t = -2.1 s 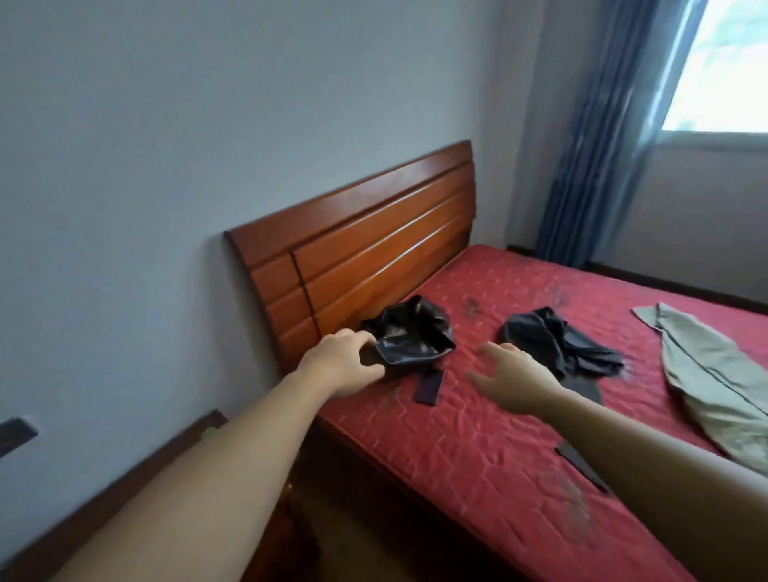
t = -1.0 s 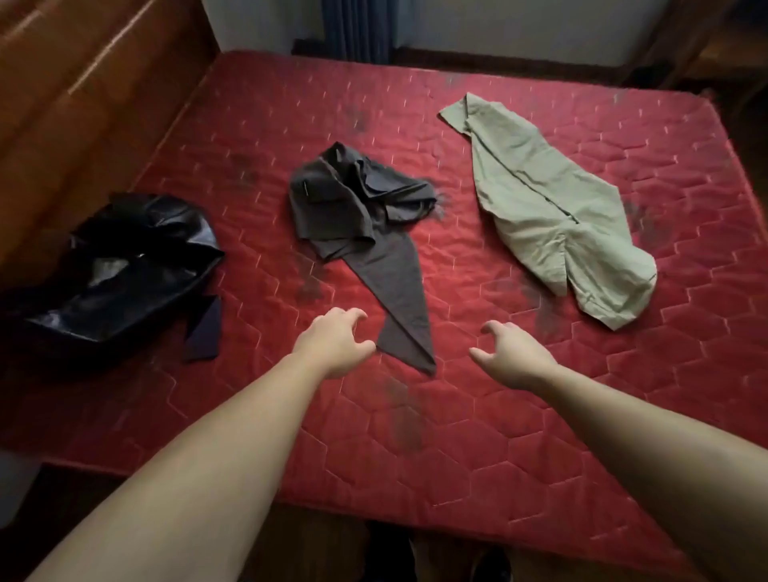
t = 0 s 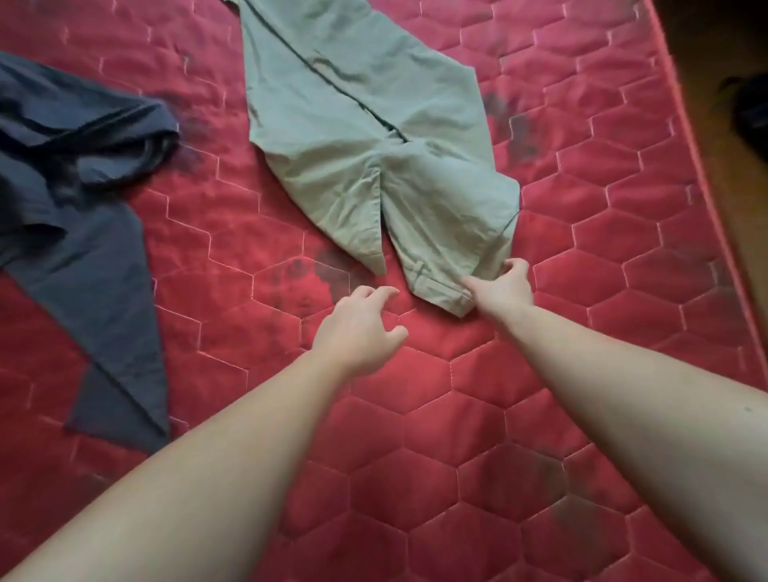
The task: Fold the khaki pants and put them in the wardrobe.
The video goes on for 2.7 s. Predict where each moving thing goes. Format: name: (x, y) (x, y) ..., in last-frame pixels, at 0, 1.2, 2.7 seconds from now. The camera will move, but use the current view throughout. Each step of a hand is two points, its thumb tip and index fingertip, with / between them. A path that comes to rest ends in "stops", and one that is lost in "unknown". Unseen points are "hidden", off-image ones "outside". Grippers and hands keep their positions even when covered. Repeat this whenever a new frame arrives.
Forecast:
khaki pants: (382, 144) (436, 57) (396, 133)
left hand: (401, 328)/(398, 293) outside unknown
right hand: (461, 276)/(507, 261) (361, 229)/(403, 150) unknown

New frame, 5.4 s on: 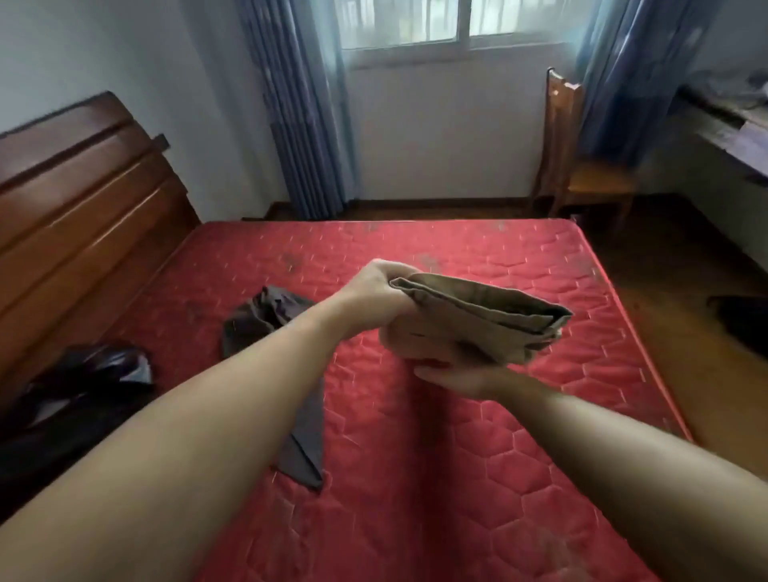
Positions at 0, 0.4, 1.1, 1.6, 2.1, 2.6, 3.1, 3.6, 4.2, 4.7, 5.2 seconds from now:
khaki pants: (462, 322) (423, 465) outside outside (412, 495) (418, 500) (418, 500) (412, 473) (436, 443) (430, 369) (435, 478)
left hand: (422, 308)/(434, 302) (397, 506)/(412, 495) outside outside/(373, 571) (363, 428)/(350, 399) outside/(408, 563) outside (371, 543)/(371, 542) (358, 392)/(357, 386) (369, 326)/(356, 325) (386, 538)/(379, 534)
right hand: (411, 371)/(418, 358) (464, 531)/(493, 499) outside outside (443, 396)/(458, 383) (429, 577)/(431, 531) outside (461, 545)/(453, 542) (478, 371)/(484, 379) (490, 316)/(502, 323) (499, 550)/(501, 553)

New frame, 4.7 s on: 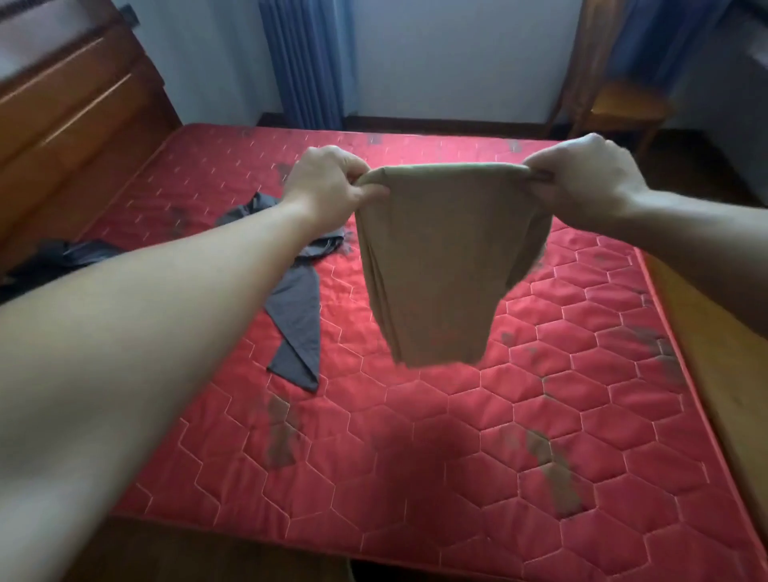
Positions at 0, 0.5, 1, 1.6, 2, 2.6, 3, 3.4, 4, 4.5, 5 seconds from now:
khaki pants: (444, 258) (435, 376) (437, 389) (432, 377) (433, 371) (426, 371) (425, 381) (411, 403) outside hidden hidden
left hand: (386, 189)/(369, 191) (386, 423)/(378, 420) (392, 370)/(391, 370) (391, 331)/(386, 318) (427, 356)/(425, 334) (411, 370)/(396, 346) (398, 396)/(383, 396) (373, 412)/(376, 413) outside unknown
right hand: (527, 181)/(539, 191) (497, 435)/(498, 439) (474, 383)/(473, 388) (467, 340)/(462, 344) (465, 335)/(463, 342) (436, 378)/(457, 360) (443, 392)/(476, 393) (438, 411)/(434, 416) outside unknown

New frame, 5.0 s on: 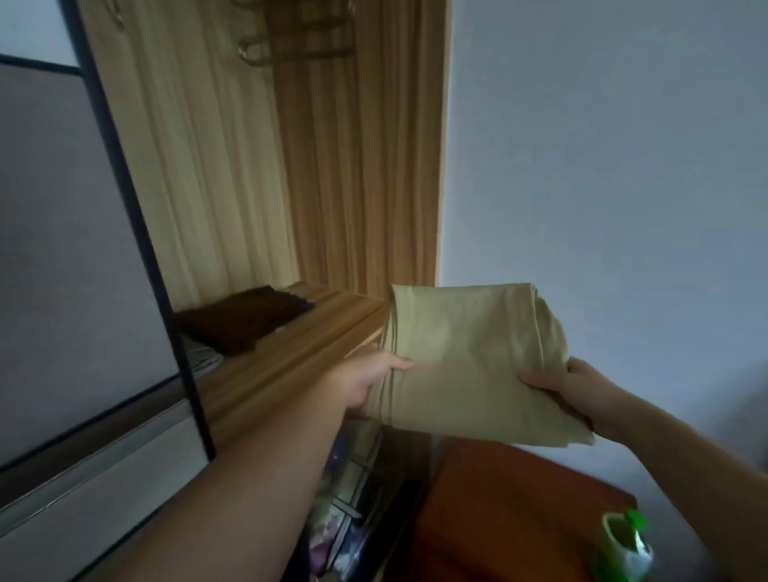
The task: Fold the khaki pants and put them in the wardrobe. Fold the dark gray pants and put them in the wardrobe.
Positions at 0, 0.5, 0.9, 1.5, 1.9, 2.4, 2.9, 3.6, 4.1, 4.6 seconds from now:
khaki pants: (474, 364) (372, 291) (360, 315) (323, 278) (312, 284) (313, 283) (304, 290) (308, 278) (326, 274) hidden
left hand: (416, 369)/(419, 358) (337, 313)/(328, 301) (334, 319)/(334, 325) (313, 286)/(307, 289) (298, 293)/(296, 294) (307, 285)/(299, 286) (310, 292)/(288, 284) (316, 298)/(297, 291) (399, 299)/(392, 297) (687, 404)/(695, 389)
right hand: (518, 374)/(520, 372) (399, 297)/(398, 294) (378, 311)/(381, 317) (329, 288)/(328, 274) (317, 294)/(317, 287) (317, 287)/(317, 287) (305, 287)/(305, 274) (330, 297)/(335, 289) (418, 299)/(422, 284) outside

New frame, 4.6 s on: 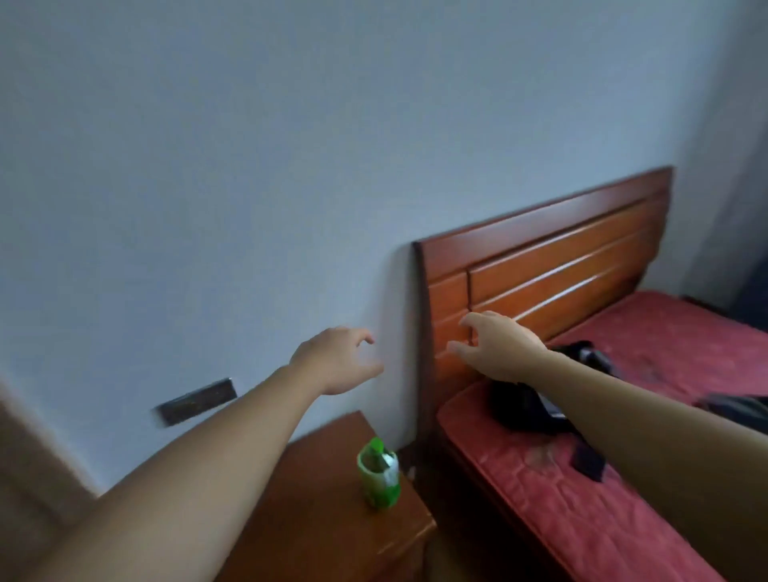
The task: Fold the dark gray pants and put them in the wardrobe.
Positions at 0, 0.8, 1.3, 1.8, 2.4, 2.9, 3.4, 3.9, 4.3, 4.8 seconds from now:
dark gray pants: (738, 410) (738, 410) (738, 410) (738, 410) (738, 410) outside outside outside outside outside
left hand: (382, 361)/(376, 336) outside outside outside outside outside/(767, 536) outside outside outside outside
right hand: (445, 343)/(457, 325) outside outside outside outside outside outside outside outside outside

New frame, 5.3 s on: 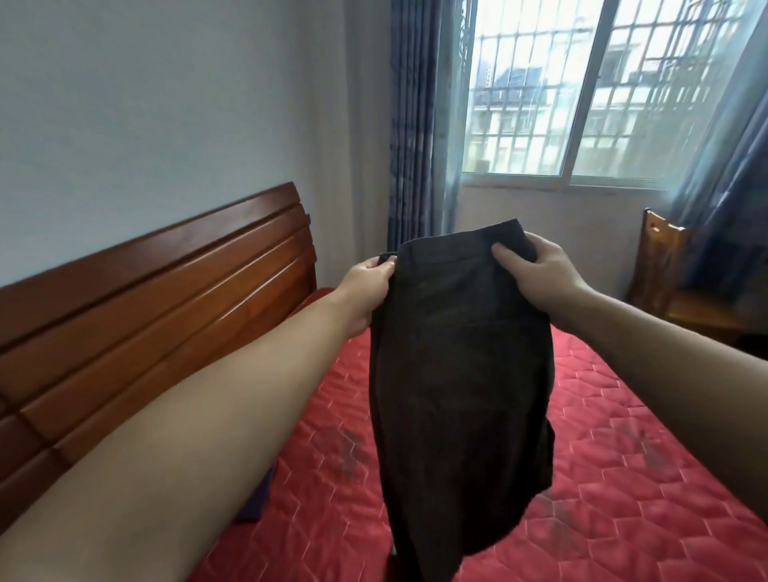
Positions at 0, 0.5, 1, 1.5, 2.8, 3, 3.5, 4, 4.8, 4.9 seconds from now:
dark gray pants: (462, 390) (457, 373) (449, 319) (492, 420) (448, 419) (460, 424) (494, 485) (492, 489) (481, 470) (479, 474)
left hand: (396, 258)/(406, 262) (424, 271)/(427, 258) (383, 152)/(380, 156) (439, 333)/(451, 329) (404, 326)/(409, 330) (417, 348)/(399, 312) (460, 407)/(443, 365) (477, 385)/(469, 370) (420, 385)/(414, 336) (424, 388)/(437, 347)
right hand: (493, 245)/(487, 248) (501, 327)/(488, 306) (482, 235)/(478, 232) (529, 282)/(500, 306) (515, 360)/(546, 333) (502, 346)/(519, 314) (524, 391)/(514, 364) (582, 400)/(570, 386) (528, 426)/(517, 398) (532, 457)/(518, 417)

